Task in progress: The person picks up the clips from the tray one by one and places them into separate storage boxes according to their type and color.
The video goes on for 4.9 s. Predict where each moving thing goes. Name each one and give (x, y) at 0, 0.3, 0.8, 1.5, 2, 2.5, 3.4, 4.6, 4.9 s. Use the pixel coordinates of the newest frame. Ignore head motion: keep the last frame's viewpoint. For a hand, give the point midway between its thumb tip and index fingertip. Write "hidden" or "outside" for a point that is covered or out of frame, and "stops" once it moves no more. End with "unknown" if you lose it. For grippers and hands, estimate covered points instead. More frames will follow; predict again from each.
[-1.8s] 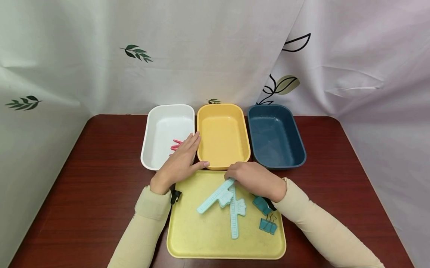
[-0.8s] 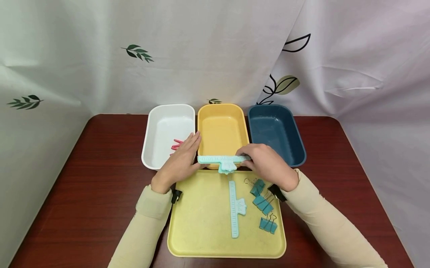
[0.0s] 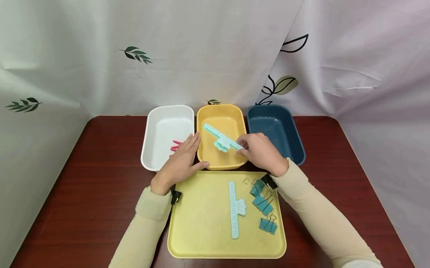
mint green bag clip: (223, 139) (219, 133) (217, 131) (215, 141) (212, 144) stops
right hand: (234, 150) (230, 145) (226, 147) (220, 152) (213, 159) (212, 162) (217, 154) (231, 188) (232, 202)

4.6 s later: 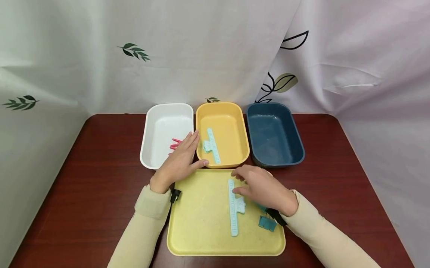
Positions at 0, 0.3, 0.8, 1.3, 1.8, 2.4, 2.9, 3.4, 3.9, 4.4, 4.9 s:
mint green bag clip: (234, 207) (234, 207) (234, 207) (234, 207) (234, 207) (235, 207) (235, 206) (235, 203) (236, 200) (235, 194) (235, 192)
right hand: (230, 186) (232, 200) (235, 212) (236, 211) (235, 211) (236, 208) (237, 207) (237, 205) (237, 202) (236, 196) (235, 192)

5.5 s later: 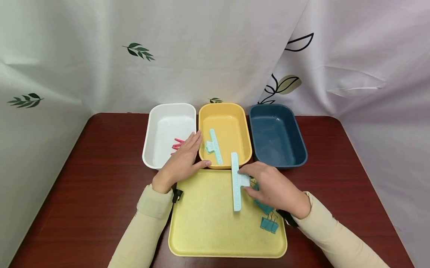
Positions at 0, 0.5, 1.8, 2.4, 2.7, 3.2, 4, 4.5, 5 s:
mint green bag clip: (238, 181) (239, 165) (235, 137) (231, 131) (230, 130) (228, 133) (227, 142) (227, 144) (226, 145)
right hand: (238, 183) (241, 166) (236, 137) (232, 130) (231, 128) (229, 131) (227, 140) (227, 142) (226, 144)

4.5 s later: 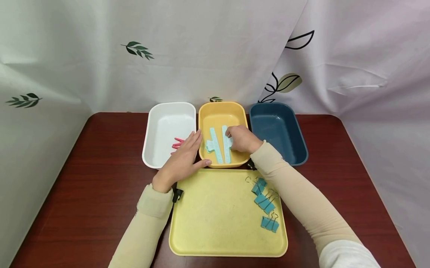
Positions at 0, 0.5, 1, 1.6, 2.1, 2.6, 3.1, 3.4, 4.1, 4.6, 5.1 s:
right hand: (227, 142) (226, 143) (226, 139) (238, 141) (251, 154) (260, 169) (262, 181) (259, 184) (257, 188) (258, 188) (260, 186)

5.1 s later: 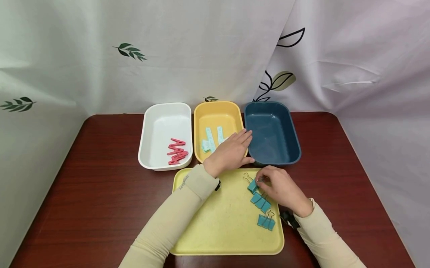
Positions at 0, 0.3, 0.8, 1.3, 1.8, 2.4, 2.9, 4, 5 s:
teal binder clip: (253, 185) (253, 185) (257, 182) (264, 176) (267, 168) (268, 157) (267, 154) (261, 157) (262, 158)
right hand: (255, 184) (254, 183) (259, 181) (267, 176) (273, 167) (275, 154) (273, 151) (267, 156) (266, 156)

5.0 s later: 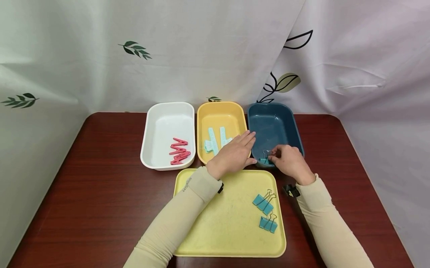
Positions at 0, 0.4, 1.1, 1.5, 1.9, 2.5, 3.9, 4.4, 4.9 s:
right hand: (269, 158) (271, 156) (278, 158) (278, 167) (275, 177) (268, 191) (263, 199) (264, 198) (266, 194)

